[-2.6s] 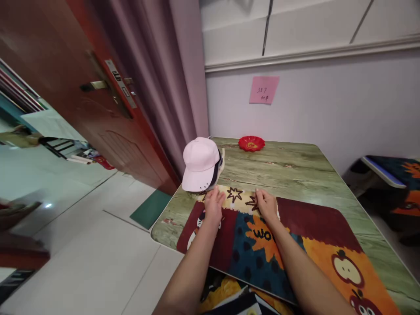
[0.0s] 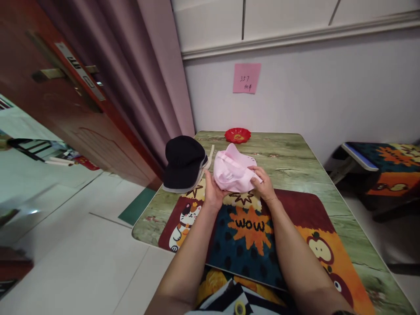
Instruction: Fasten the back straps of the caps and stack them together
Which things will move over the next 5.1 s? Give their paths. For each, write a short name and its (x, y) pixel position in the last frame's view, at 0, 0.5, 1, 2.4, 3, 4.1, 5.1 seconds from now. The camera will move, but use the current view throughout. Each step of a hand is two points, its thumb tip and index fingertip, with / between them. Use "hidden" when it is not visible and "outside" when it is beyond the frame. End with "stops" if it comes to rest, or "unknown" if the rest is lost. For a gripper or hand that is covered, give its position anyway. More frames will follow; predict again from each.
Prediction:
pink baseball cap: (234, 171) (232, 179) (228, 179) (238, 176) stops
left hand: (206, 170)/(223, 169) (216, 172)/(214, 166) (216, 169)/(216, 167) (233, 168)/(233, 162) (237, 167)/(231, 161) stops
right hand: (249, 178)/(249, 179) (245, 168)/(245, 165) (229, 176)/(234, 179) (242, 157)/(239, 164) (242, 160)/(243, 167) (238, 163)/(241, 171) (237, 164)/(237, 169)

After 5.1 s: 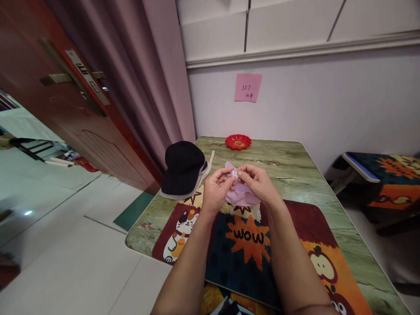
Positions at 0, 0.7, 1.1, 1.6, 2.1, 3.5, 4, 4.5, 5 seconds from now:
pink baseball cap: (240, 188) (239, 189) (240, 189) (239, 188) (237, 189) (242, 194) stops
left hand: (238, 178)/(234, 171) (238, 179)/(236, 173) (235, 180)/(235, 173) (234, 174)/(229, 178) (227, 174)/(225, 178) (242, 183)/(239, 179) (245, 184)/(242, 179) (242, 181)/(241, 177) (240, 183)/(243, 178)
right hand: (237, 173)/(237, 177) (237, 173)/(237, 174) (235, 178)/(232, 171) (235, 177)/(232, 172) (234, 182)/(232, 175) (240, 173)/(241, 175) (245, 169)/(247, 175) (241, 172)/(244, 174) (242, 177)/(246, 180)

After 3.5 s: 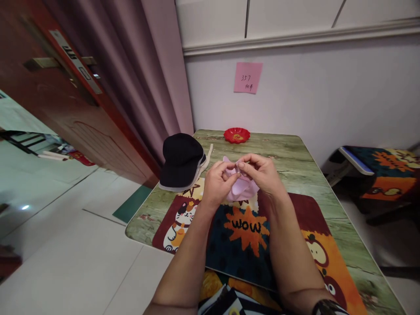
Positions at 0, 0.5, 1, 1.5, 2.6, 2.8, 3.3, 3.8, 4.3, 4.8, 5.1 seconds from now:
pink baseball cap: (240, 185) (244, 185) (244, 184) (242, 185) (241, 184) (241, 185) (235, 184) (234, 184) stops
left hand: (240, 175)/(238, 170) (244, 175)/(241, 170) (241, 173)/(240, 169) (238, 175)/(242, 170) (239, 176)/(242, 170) (241, 175)/(239, 169) (236, 175)/(231, 167) (231, 174)/(224, 163) (230, 173)/(224, 167) stops
right hand: (239, 164)/(239, 166) (244, 160)/(245, 166) (240, 164)/(243, 166) (240, 168)/(244, 172) (239, 174)/(240, 172) (237, 174)/(239, 172) (235, 174)/(236, 175) (231, 175)/(228, 172) stops

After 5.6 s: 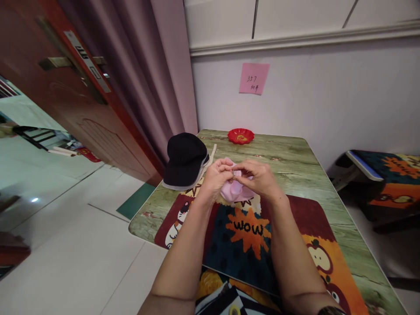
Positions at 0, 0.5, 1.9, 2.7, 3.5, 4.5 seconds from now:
pink baseball cap: (236, 186) (239, 185) (236, 179) (236, 171) (243, 164) (244, 178)
left hand: (234, 177)/(232, 166) (232, 175)/(230, 166) (235, 172)/(234, 173) (224, 170)/(223, 173) (222, 159)/(225, 153) (221, 169)/(230, 170)
right hand: (236, 176)/(232, 171) (238, 174)/(235, 167) (240, 170)/(243, 176) (247, 172)/(253, 184) (262, 173)/(260, 171) (270, 166)/(263, 159)

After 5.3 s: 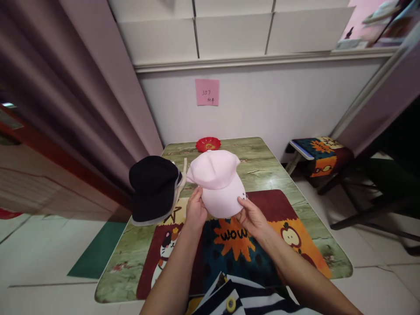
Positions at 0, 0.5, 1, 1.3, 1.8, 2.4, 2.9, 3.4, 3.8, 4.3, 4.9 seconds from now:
pink baseball cap: (217, 180) (262, 153) (267, 169) stops
black baseball cap: (154, 187) (154, 187) (154, 187) (154, 187) (154, 187) (159, 188) (154, 183) (206, 188) (207, 187) (215, 192) (212, 195)
left hand: (202, 187)/(202, 185) (216, 206)/(216, 206) (214, 203)/(213, 206) (206, 184)/(212, 195) (189, 169)/(198, 181) (161, 176)/(130, 168) (157, 178)/(124, 167) (202, 196)/(182, 184) (212, 203)/(201, 201) (219, 184)/(217, 179) (207, 184)/(199, 185)
right hand: (237, 199)/(236, 193) (275, 170)/(277, 167) unknown

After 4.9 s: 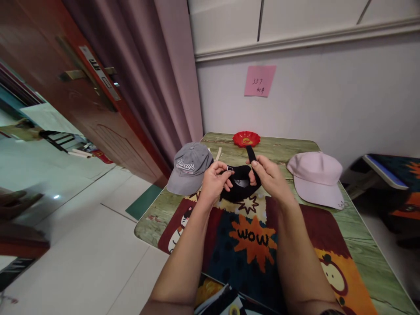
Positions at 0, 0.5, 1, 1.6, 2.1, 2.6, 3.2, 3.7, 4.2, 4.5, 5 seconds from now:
left hand: (236, 170)/(228, 169) (237, 174)/(236, 172) (235, 172)/(234, 166) (236, 172)/(232, 165) (237, 175)/(234, 168) (240, 180)/(236, 171) (230, 168)/(225, 173) (231, 168)/(226, 173) (231, 166)/(225, 173) (235, 169)/(236, 168) (242, 178)/(240, 171)
right hand: (252, 161)/(247, 165) (237, 172)/(239, 174) (245, 160)/(243, 167) (241, 168)/(245, 179) (239, 172)/(237, 176) (241, 168)/(239, 176) (246, 184)/(241, 171) (235, 179)/(235, 171) (235, 181)/(231, 172) (241, 169)/(242, 178) (242, 167)/(243, 174)

